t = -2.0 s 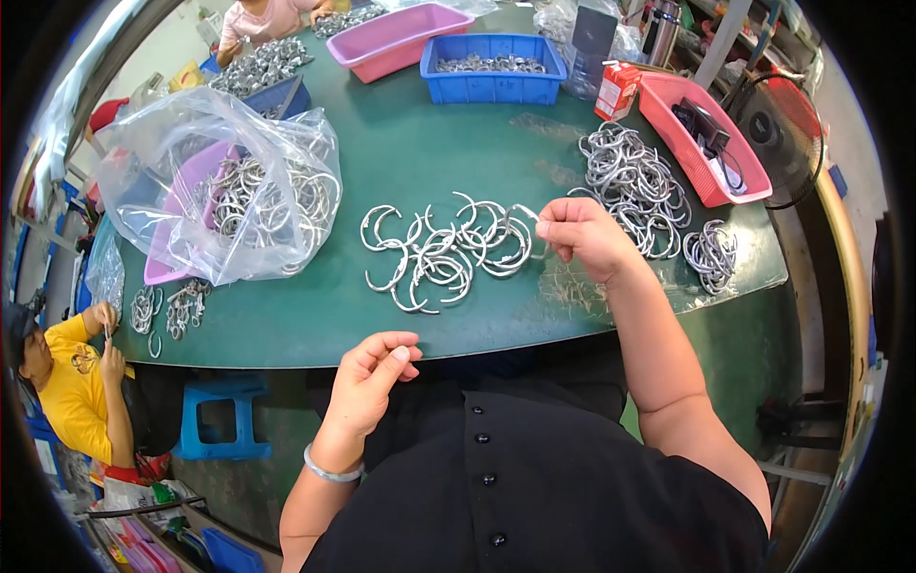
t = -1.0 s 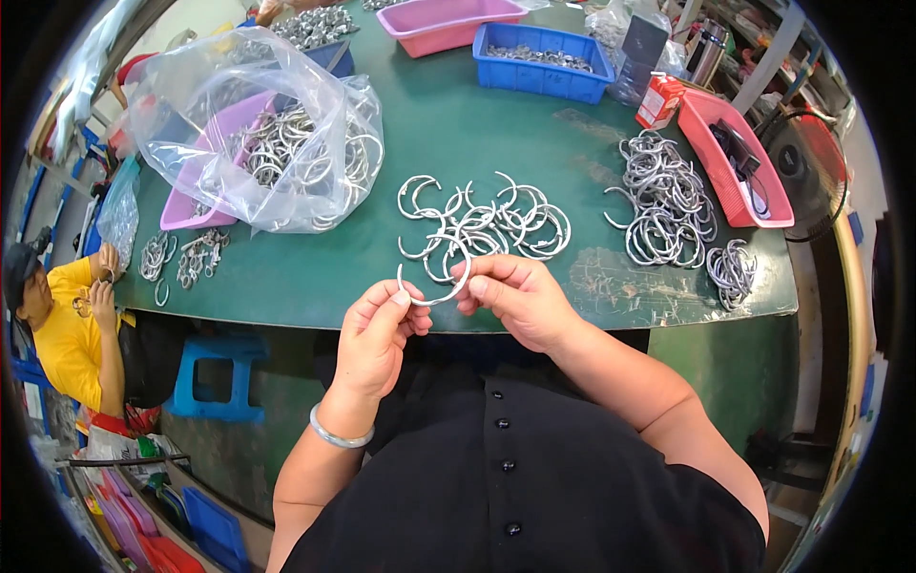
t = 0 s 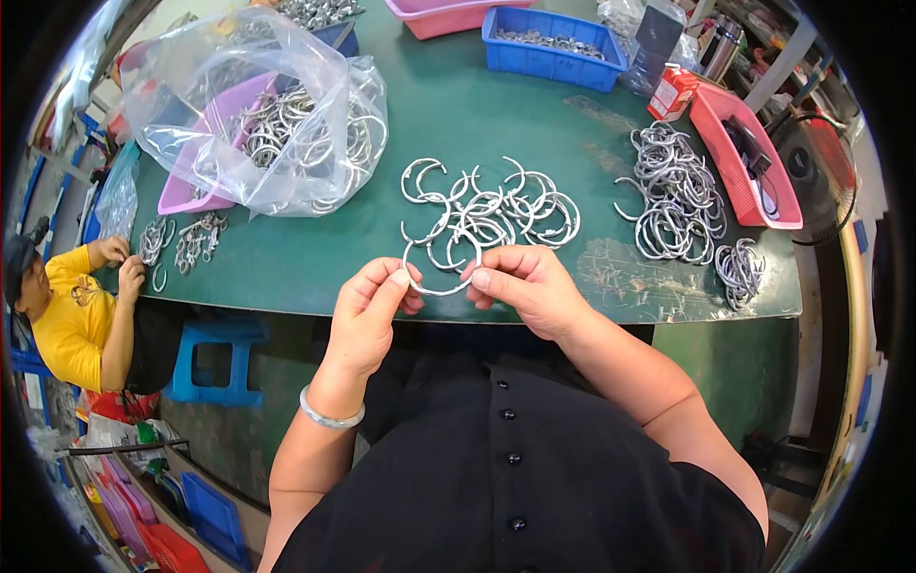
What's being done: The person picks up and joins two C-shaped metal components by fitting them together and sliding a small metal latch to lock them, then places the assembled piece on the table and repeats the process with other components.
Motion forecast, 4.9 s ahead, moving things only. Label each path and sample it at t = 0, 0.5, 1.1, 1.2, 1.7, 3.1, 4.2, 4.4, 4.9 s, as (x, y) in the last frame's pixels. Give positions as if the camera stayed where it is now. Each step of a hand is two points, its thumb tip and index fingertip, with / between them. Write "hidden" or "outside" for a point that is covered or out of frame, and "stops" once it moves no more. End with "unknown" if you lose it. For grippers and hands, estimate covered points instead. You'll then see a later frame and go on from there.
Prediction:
silver hinged C-shaped metal ring: (442, 266) (441, 264) (439, 267) (442, 267) (458, 280) (446, 274) (452, 265) (450, 276) (223, 58)
left hand: (401, 271)/(415, 278) (397, 262)/(414, 270) (390, 260)/(409, 261) (396, 269)/(410, 263) (416, 297)/(423, 287) (400, 284)/(412, 273) (409, 268)/(422, 272) (414, 286)/(423, 288) (220, 98)/(218, 89)
right hand: (477, 274)/(465, 278) (479, 269)/(466, 284) (475, 278)/(461, 290) (476, 277)/(462, 290) (483, 282)/(462, 282) (483, 285)/(474, 288) (493, 278)/(475, 291) (497, 290)/(481, 294) (576, 205)/(577, 204)

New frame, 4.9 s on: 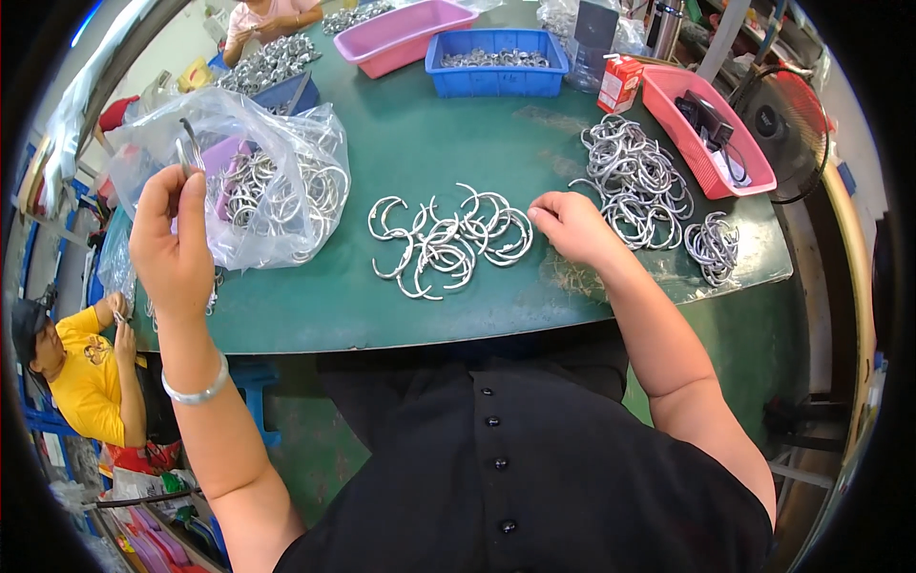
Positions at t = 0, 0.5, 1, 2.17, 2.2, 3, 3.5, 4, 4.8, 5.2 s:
silver hinged C-shaped metal ring: hidden (515, 189) (471, 180) (409, 249) (410, 249) (409, 261) (408, 261) (409, 261) (388, 267) (428, 262)
left hand: (194, 183)/(192, 176) (248, 246)/(241, 223) (414, 285)/(415, 259) (380, 259)/(402, 259) (382, 259)/(403, 260) (383, 270)/(399, 264) (377, 257)/(398, 258) (374, 256)/(396, 254) (371, 271)/(384, 245) (400, 285)/(399, 259)
right hand: (533, 216)/(536, 215) (533, 181)/(534, 185) (481, 171)/(480, 181) (466, 228)/(449, 211) (464, 231)/(447, 217) (450, 252)/(440, 234) (448, 247)/(444, 258) (447, 249)/(446, 262) (432, 284)/(424, 266) (458, 254)/(447, 243)

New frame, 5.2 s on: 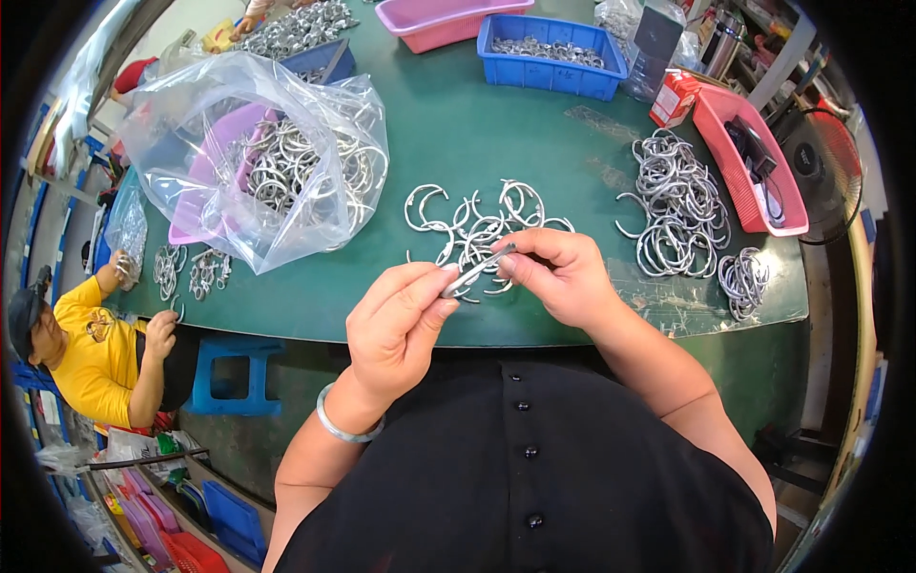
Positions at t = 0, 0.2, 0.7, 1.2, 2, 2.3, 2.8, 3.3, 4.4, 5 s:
silver hinged C-shaped metal ring: (477, 271) (485, 268) (483, 256) (456, 262) (425, 272) (435, 273) (224, 211) hidden hidden hidden
silver hinged C-shaped metal ring: (521, 203) (521, 203) (521, 203) (521, 203) (521, 203) (521, 203) (521, 203) (520, 204) (524, 202) (437, 269)
left hand: (446, 295)/(449, 268) (459, 298)/(463, 269) (473, 284)/(475, 258) (413, 264)/(422, 240) (412, 265)/(434, 255) (415, 266)/(437, 262) (204, 212)/(226, 191) (208, 236)/(205, 206) (451, 312)/(454, 304) (425, 276)/(447, 277)
right hand: (506, 264)/(496, 250) (504, 262)/(489, 253) (493, 269)/(482, 274) (492, 275)/(488, 273) (448, 314)/(451, 298) (462, 301)/(462, 289) (571, 207)/(566, 197) (537, 195)/(530, 182) (543, 196)/(544, 195) (448, 291)/(435, 281)

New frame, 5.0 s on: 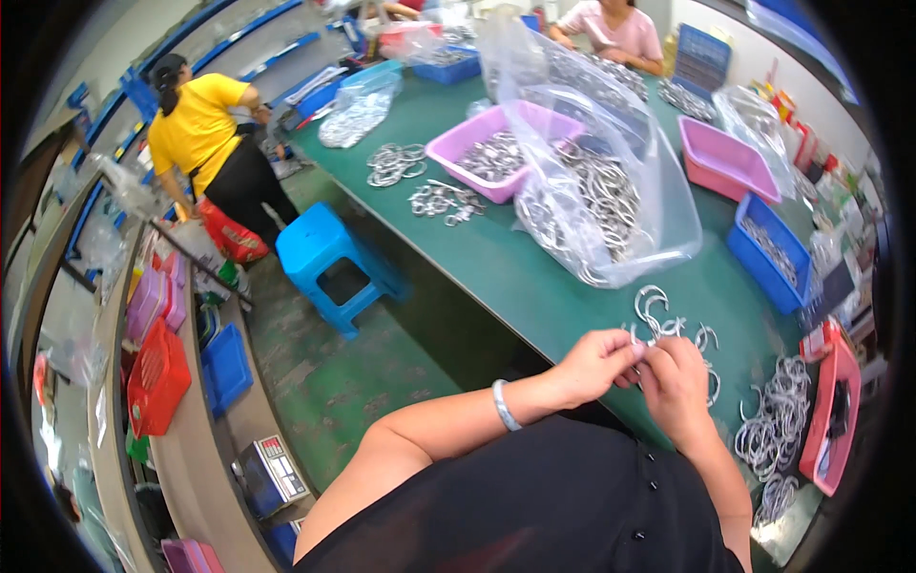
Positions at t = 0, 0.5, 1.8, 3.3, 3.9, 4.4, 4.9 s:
silver hinged C-shaped metal ring: (643, 348) (638, 342) (646, 352) (643, 348) (654, 345) (652, 345) (654, 369)
left hand: (641, 347)/(647, 357) (621, 331)/(632, 343) (650, 350)/(643, 365) (634, 340)/(643, 335) (636, 333)/(642, 340) (634, 332)/(640, 340) (636, 353)/(648, 343)
right hand: (646, 367)/(649, 354) (680, 353)/(668, 348) (668, 362)/(658, 369) (675, 372)/(678, 365) (688, 358)/(678, 366) (683, 361)/(675, 369) (676, 381)/(675, 368)

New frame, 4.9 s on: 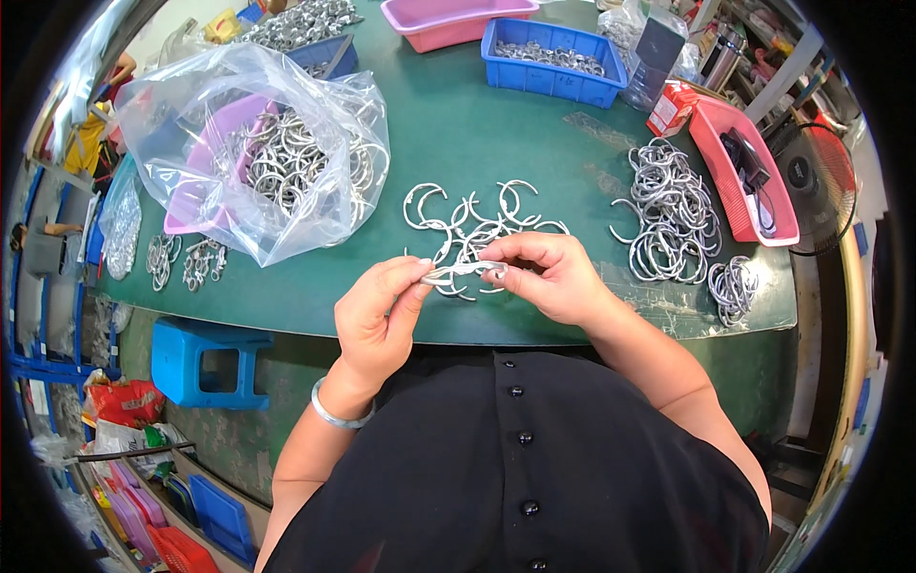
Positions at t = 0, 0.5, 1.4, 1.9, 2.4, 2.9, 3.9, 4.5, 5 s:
silver hinged C-shaped metal ring: (462, 271) (475, 277) (389, 285) (315, 220) hidden hidden hidden hidden hidden
left hand: (417, 276)/(422, 257) (421, 285)/(431, 270) (415, 256)/(431, 251) (283, 193)/(297, 178) (245, 132)/(228, 122) (305, 328)/(294, 308) (382, 331)/(379, 320) (387, 335)/(382, 320) (389, 336)/(385, 321)
right hand: (495, 269)/(484, 255) (507, 262)/(499, 244) (532, 292)/(531, 280) (549, 374)/(541, 370) (558, 375)/(553, 372) (572, 380)/(567, 379) (571, 380)/(566, 379) (566, 380)/(563, 380) (506, 368)/(506, 368)

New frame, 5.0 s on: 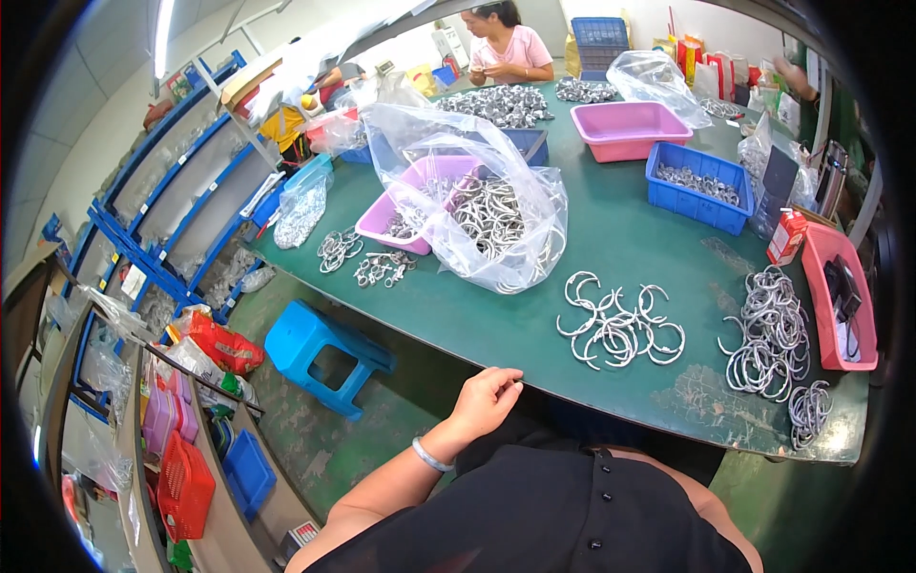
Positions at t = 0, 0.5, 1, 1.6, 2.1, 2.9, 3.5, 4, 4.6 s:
left hand: (518, 386)/(519, 374) (520, 387)/(522, 374) (519, 382)/(521, 370) (533, 355)/(534, 345) (526, 348)/(529, 343) (553, 444)/(556, 431) (527, 447)/(529, 426) (523, 431)/(516, 409) (509, 405)/(502, 386)
right hand: (596, 457)/(595, 460) (591, 446)/(587, 454) (588, 441)/(589, 452) (589, 438)/(590, 439) (596, 446)/(594, 442) (611, 444)/(603, 436) (631, 457)/(632, 453) (627, 467)/(629, 462) (651, 474)/(657, 466)

